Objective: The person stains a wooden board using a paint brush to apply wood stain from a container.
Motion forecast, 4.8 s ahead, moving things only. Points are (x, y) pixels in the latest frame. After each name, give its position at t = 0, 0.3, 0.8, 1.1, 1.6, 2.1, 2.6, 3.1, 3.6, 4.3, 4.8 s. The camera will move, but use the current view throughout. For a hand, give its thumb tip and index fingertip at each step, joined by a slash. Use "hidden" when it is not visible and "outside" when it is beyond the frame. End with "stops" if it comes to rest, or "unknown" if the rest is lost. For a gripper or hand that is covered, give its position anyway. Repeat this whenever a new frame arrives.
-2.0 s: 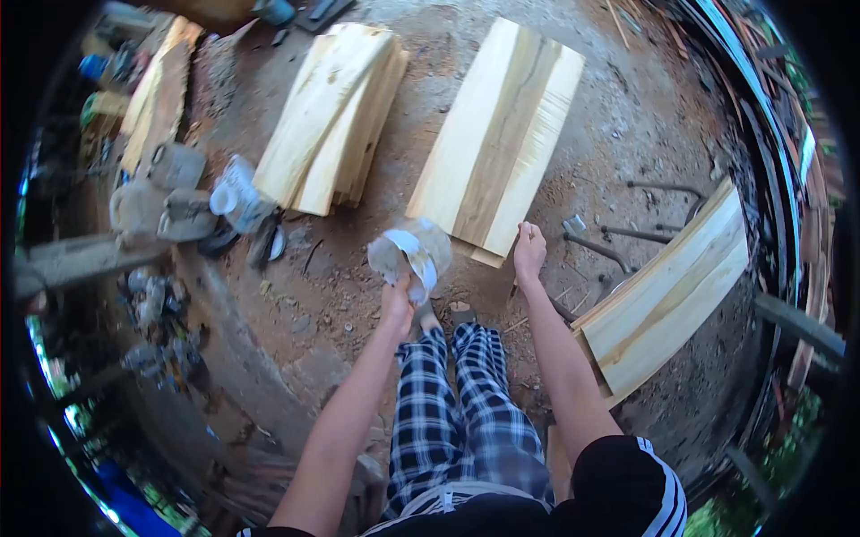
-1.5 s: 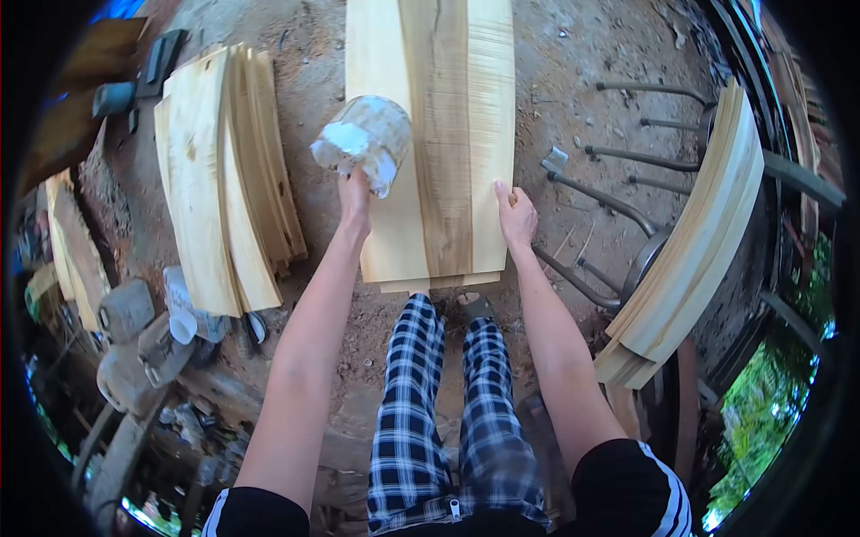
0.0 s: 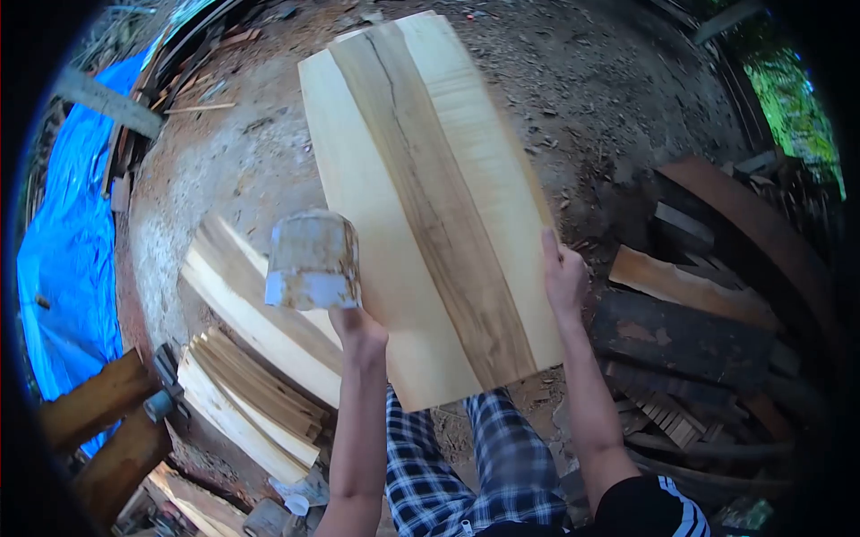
plastic container of wood stain: (313, 260) (355, 218) (477, 288) (496, 364) (537, 343) (514, 343) (513, 341) (558, 357) (612, 345) (607, 348) (585, 264)
wooden-handled paint brush: hidden (601, 250) (609, 325) (623, 377) (652, 237) (547, 211) (563, 259) (535, 171) (547, 257) (550, 250) (544, 208)
pale wooden board with a cracked dark stripe: (427, 208) (445, 190) (434, 181) stops
left hand: (331, 271)/(335, 259) (367, 229)/(369, 225) (472, 320)/(463, 285) (486, 375)/(488, 335) (536, 354)/(521, 339) (517, 365)/(499, 353) (522, 345)/(472, 382) (572, 358)/(554, 397) (627, 351)/(616, 376) (625, 353)/(604, 370) (605, 264)/(587, 302)
right hand: (546, 231)/(544, 260) (546, 200)/(552, 220) (537, 299)/(546, 280) (547, 370)/(552, 355) (655, 204)/(635, 211) (553, 210)/(549, 209) (576, 260)/(565, 250) (546, 178)/(533, 171) (550, 248)/(541, 251) (558, 242)/(548, 245) (554, 204)/(542, 210)

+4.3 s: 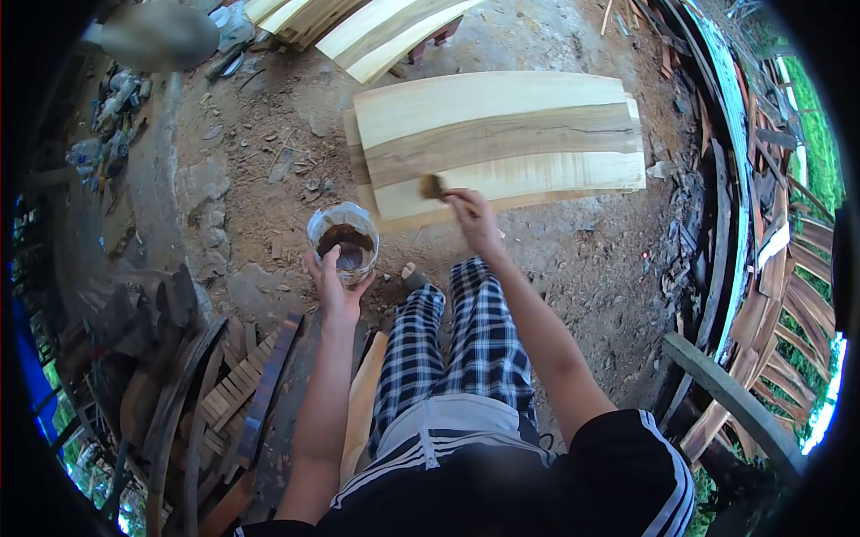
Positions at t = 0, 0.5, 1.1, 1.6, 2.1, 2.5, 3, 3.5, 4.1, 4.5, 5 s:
plastic container of wood stain: (343, 240) (432, 207) (502, 183) (527, 177) (537, 188) (499, 183) (447, 177) (456, 164) (474, 157) stops
wooden-handled paint brush: (443, 192) (481, 188) (549, 177) (648, 177) (579, 188) (649, 159) (527, 155) (614, 132) (638, 116) (548, 99) (610, 83)
left hand: (337, 248)/(317, 247) (434, 214)/(395, 213) (509, 188)/(459, 188) (534, 181)/(484, 178) (545, 198)/(499, 169) (509, 187)/(456, 186) (449, 179)/(404, 188) (459, 162)/(411, 168) (474, 155)/(433, 158) (476, 151)/(436, 152) (473, 157)/(434, 161)
right hand: (450, 199)/(447, 193) (484, 194)/(479, 188) (555, 191)/(553, 182) (643, 184)/(646, 175) (590, 195)/(584, 185) (650, 163)/(650, 158) (537, 155)/(530, 155) (612, 147)/(609, 125) (638, 115)/(640, 114) (561, 98)/(554, 99) (606, 82)/(606, 83)

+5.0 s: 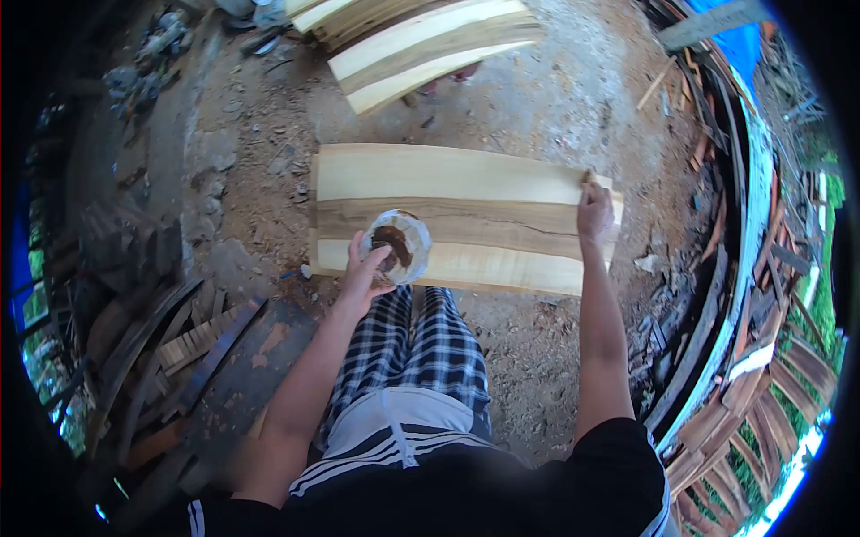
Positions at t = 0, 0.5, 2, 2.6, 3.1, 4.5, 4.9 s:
plastic container of wood stain: (395, 246) (367, 240) (285, 222) (274, 223) (273, 219) (282, 228) (285, 243)
wooden-handled paint brush: (591, 185) (530, 174) (351, 174) (396, 178) (463, 193) (364, 241) (443, 253)
left hand: (387, 249)/(364, 235) (357, 244)/(338, 233) (274, 226)/(262, 228) (266, 223)/(259, 232) (261, 219)/(260, 228) (273, 231)/(267, 233) (276, 248)/(272, 248)
right hand: (585, 184)/(586, 184) (541, 177)/(537, 176) (354, 178)/(359, 171) (389, 196)/(393, 174) (463, 206)/(470, 190) (367, 246)/(371, 239) (432, 268)/(435, 264)

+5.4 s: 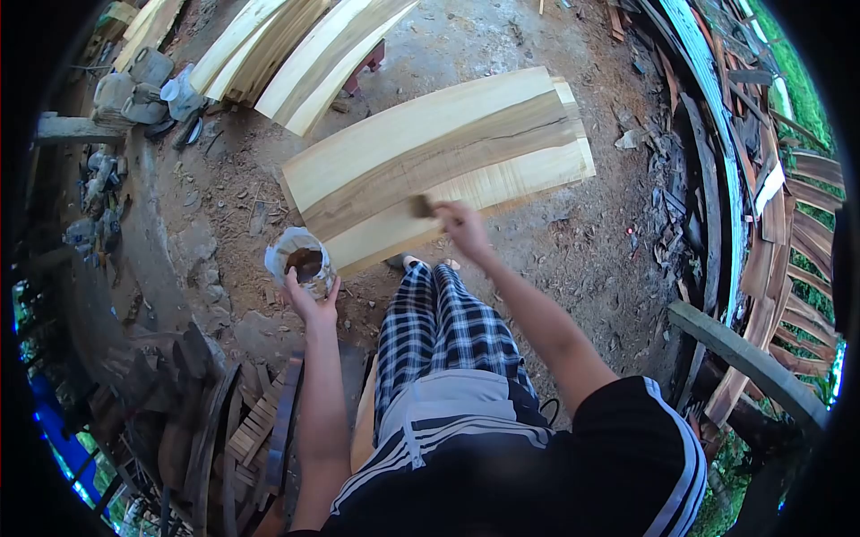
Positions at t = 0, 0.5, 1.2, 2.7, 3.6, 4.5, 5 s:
plastic container of wood stain: (298, 262) (319, 239) (319, 209) (402, 154) (421, 158) (409, 176) (408, 188)
wooden-handled paint brush: (430, 208) (479, 173) (553, 136) (550, 77) (467, 118) (539, 117) (501, 169)
left hand: (290, 267)/(294, 267) (312, 245)/(305, 251) (311, 210)/(297, 220) (402, 153)/(367, 169) (424, 156)/(386, 174) (409, 177)/(375, 186) (408, 191)/(377, 195)
right hand: (439, 212)/(436, 209) (473, 193)/(472, 179) (549, 140)/(554, 126) (543, 88)/(545, 73) (480, 124)/(478, 109) (547, 121)/(543, 119) (505, 175)/(501, 164)

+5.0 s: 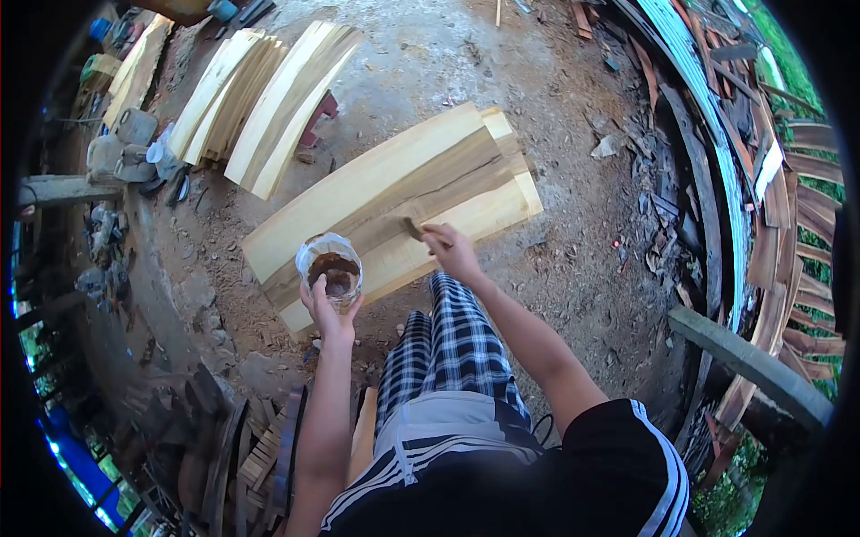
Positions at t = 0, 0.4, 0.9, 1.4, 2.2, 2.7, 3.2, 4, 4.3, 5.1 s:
plastic container of wood stain: (329, 268) (343, 266) (357, 254) (328, 273) (224, 381) (189, 354) (155, 256) (201, 92) (246, 49) (342, 6)
wooden-handled paint brush: (422, 232) (504, 214) (543, 218) (418, 263) (255, 348) (224, 283) (185, 221) (238, 185) (248, 198) hidden
left hand: (322, 277)/(308, 276) (336, 273)/(321, 268) (351, 262)/(331, 257) (319, 284)/(304, 281) (220, 391)/(228, 382) (193, 368)/(196, 353) (158, 267)/(166, 260) (196, 104)/(199, 112) (239, 60)/(243, 68) (334, 14)/(337, 18)
right hand: (425, 238)/(424, 225) (499, 232)/(502, 214) (534, 228)/(538, 215) (421, 267)/(422, 259) (256, 353)/(260, 344) (222, 281)/(230, 277) (182, 209)/(191, 216) (237, 178)/(242, 185) (244, 192)/(247, 200) (267, 205)/(261, 211)

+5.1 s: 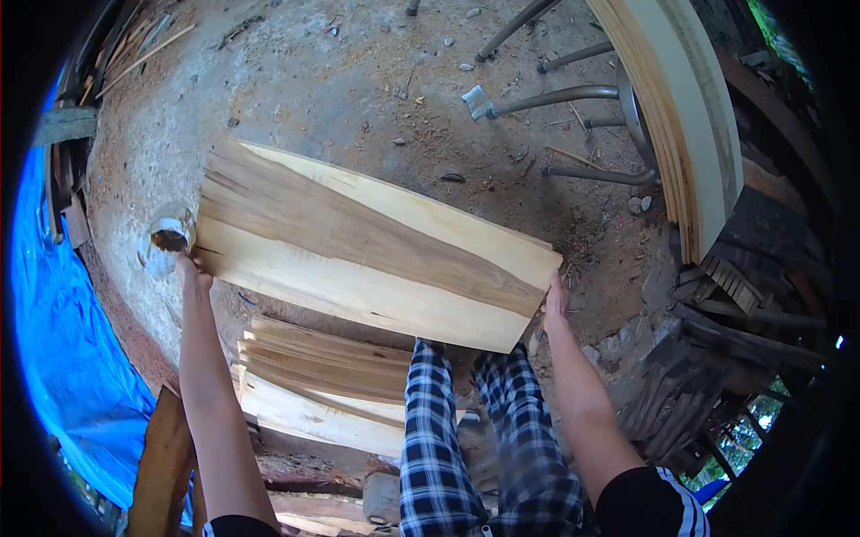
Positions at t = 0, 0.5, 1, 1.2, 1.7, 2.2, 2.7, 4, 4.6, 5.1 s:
plastic container of wood stain: (167, 238) (149, 310) (111, 26) hidden hidden outside (766, 332) (779, 241) (753, 305) (756, 310)
wooden-handled paint brush: hidden hidden hidden hidden hidden hidden (800, 309) (820, 251) (762, 269) (757, 285)
pale wooden board with a tapering dark stripe: (376, 248) (408, 293) (612, 157) (632, 80) (643, 45) (687, 60) (722, 89) stops
left hand: (183, 247)/(191, 238) (164, 309)/(174, 298) (150, 21)/outside outside unknown
right hand: (552, 268)/(548, 281) (631, 281)/(610, 285) (743, 290)/(723, 291) (742, 256)/(721, 262) (741, 219)/(724, 233) (780, 221)/(772, 218) (793, 324)/(792, 312) (822, 250)/(819, 246) (768, 265)/(759, 261) (762, 278)/(755, 278)

